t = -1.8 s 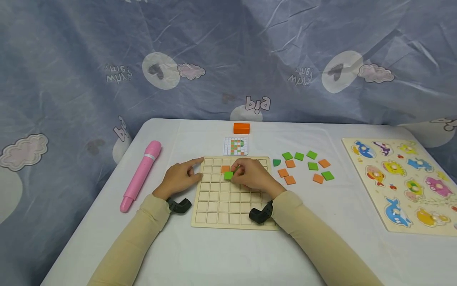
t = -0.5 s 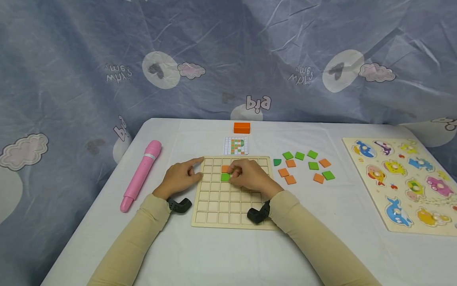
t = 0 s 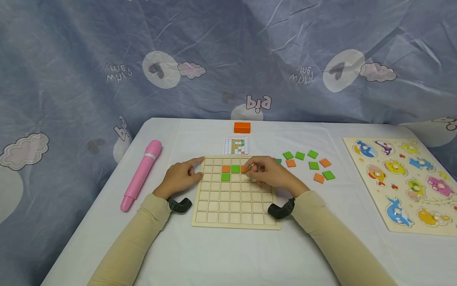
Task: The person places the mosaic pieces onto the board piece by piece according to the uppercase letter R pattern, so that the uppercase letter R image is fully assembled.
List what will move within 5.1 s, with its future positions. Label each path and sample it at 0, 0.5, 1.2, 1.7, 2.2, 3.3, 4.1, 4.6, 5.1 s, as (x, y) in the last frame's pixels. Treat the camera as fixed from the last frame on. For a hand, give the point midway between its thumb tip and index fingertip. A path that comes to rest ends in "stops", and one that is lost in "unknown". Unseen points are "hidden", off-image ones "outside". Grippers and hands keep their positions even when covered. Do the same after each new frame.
orange square tile: (291, 180) (291, 180) (291, 180) (291, 180) (291, 181) (273, 181) (244, 183) (231, 184) (225, 185)
right hand: (251, 173) (285, 173) (300, 176) (300, 181) (301, 183) (283, 183) (253, 185) (239, 186) (236, 187)

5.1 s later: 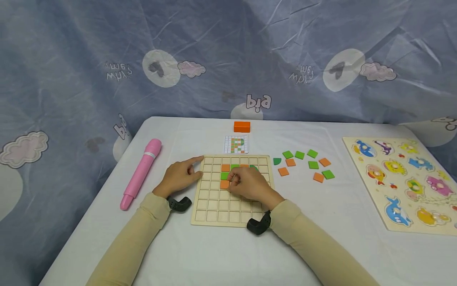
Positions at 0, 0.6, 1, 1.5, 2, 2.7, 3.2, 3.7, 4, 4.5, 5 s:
right hand: (236, 186) (234, 187) (234, 186) (247, 182) (281, 176) (325, 168) (346, 165) (340, 170) (339, 172) stops

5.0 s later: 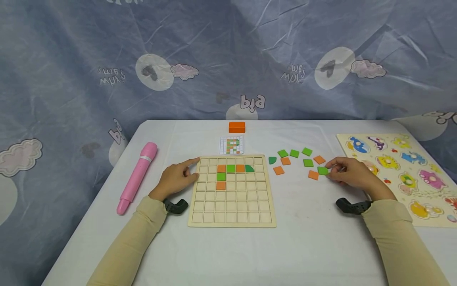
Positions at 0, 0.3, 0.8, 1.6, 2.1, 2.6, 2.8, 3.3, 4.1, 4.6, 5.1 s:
light green square tile: (323, 171) (323, 170) (321, 166) (299, 166) (283, 172) (270, 177) (264, 178) (250, 180) (235, 184) (231, 185) (231, 185)
right hand: (333, 173) (332, 172) (330, 167) (308, 169) (292, 175) (280, 179) (274, 180) (259, 182) (244, 184) (240, 187) (241, 187)

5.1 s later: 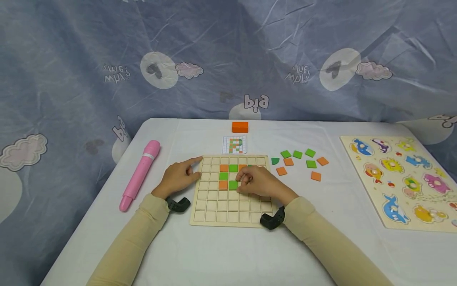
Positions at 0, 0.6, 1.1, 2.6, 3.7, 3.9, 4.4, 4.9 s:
orange square tile: (281, 171) (281, 171) (281, 171) (281, 171) (274, 171) (268, 173) (257, 179) (248, 184)
right hand: (243, 187) (267, 176) (289, 169) (292, 172) (284, 173) (278, 175) (267, 182) (258, 185)

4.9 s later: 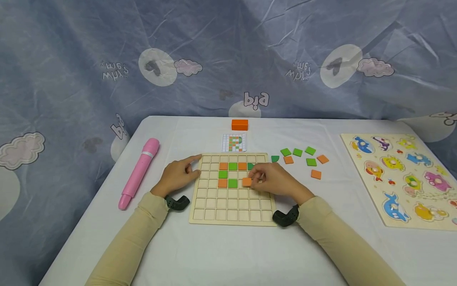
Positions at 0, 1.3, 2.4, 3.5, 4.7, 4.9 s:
dark green quarter-circle tile: (275, 159) hidden (275, 159) (273, 159) (255, 180) (254, 183)
right hand: (258, 183) (263, 173) (284, 158) (279, 160) (263, 181) (260, 184)

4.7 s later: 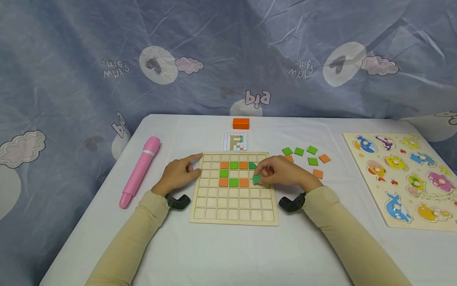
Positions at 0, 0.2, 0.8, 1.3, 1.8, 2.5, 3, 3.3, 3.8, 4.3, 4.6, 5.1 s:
light green square tile: (313, 161) (313, 161) (313, 161) (313, 161) (313, 161) (313, 161) (313, 161) (313, 161) (313, 162) (313, 161) (312, 160) (293, 162)
right hand: (264, 181) (262, 183) (261, 184) (261, 184) (262, 182) (302, 165) (327, 158) (326, 159) (323, 162) (323, 163) (321, 162) (301, 164)

